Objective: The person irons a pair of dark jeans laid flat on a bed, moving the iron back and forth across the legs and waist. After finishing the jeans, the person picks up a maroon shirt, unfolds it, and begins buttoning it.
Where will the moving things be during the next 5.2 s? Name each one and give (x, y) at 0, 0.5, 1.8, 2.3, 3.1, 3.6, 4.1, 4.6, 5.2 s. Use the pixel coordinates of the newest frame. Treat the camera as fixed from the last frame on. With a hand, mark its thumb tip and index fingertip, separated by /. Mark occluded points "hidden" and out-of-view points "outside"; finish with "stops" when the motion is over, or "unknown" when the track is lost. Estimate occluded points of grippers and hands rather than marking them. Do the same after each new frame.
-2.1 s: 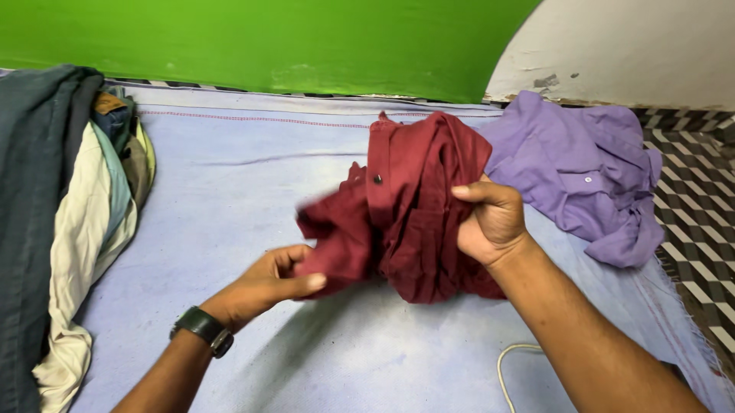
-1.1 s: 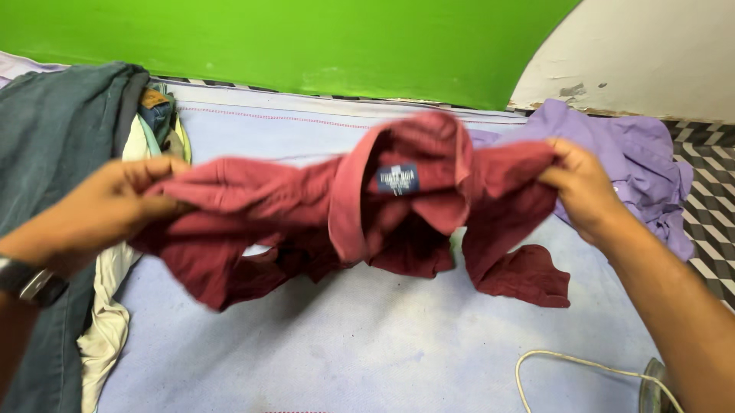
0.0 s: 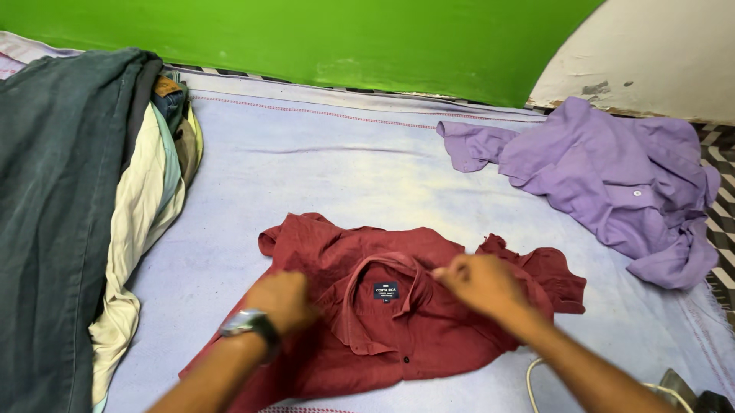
maroon button-up shirt: (379, 315) (373, 310) (382, 303) (383, 304) (381, 290) (385, 291) stops
left hand: (310, 314)/(298, 306) (362, 334)/(344, 330) (401, 278)/(395, 289) (403, 277)/(394, 294) (391, 245)/(396, 252) (404, 249)/(407, 251) (406, 254)/(408, 256) (401, 253)/(406, 255) (405, 257)/(409, 263)
right hand: (434, 278)/(454, 286) (390, 306)/(419, 301) (416, 273)/(412, 271) (408, 283)/(402, 274) (397, 248)/(395, 241) (418, 246)/(411, 242) (416, 252)/(412, 247) (409, 259)/(402, 249) (411, 264)/(409, 252)

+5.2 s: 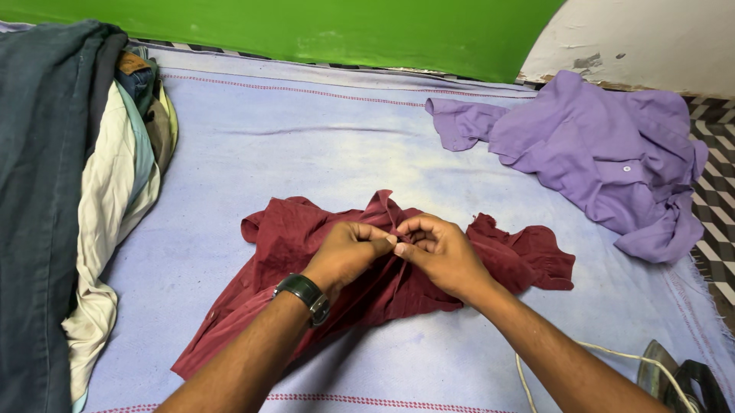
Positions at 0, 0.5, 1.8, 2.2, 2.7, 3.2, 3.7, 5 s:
left hand: (390, 241)/(394, 246) (386, 241)/(392, 244) (391, 232)/(401, 239) (392, 233)/(396, 243) (394, 244)/(393, 243) (394, 237)/(392, 231) (400, 233)/(404, 228) (389, 227)/(393, 219)
right hand: (396, 248)/(394, 236) (395, 251)/(398, 245) (398, 242)/(395, 228) (397, 238)/(392, 232) (403, 242)/(399, 236) (414, 237)/(408, 232) (409, 238)/(406, 232) (398, 239)/(400, 227)

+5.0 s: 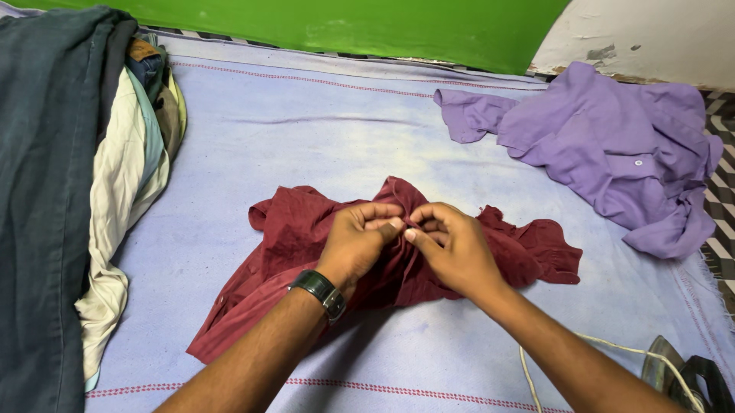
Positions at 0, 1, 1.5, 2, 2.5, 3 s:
left hand: (398, 222)/(401, 214) (406, 223)/(395, 224) (422, 215)/(419, 203) (423, 212)/(420, 198) (415, 205)/(421, 202) (410, 207)/(408, 192)
right hand: (406, 234)/(408, 222) (416, 223)/(413, 218) (430, 213)/(425, 207) (434, 209)/(431, 202) (436, 215)/(428, 209) (422, 213)/(418, 205)

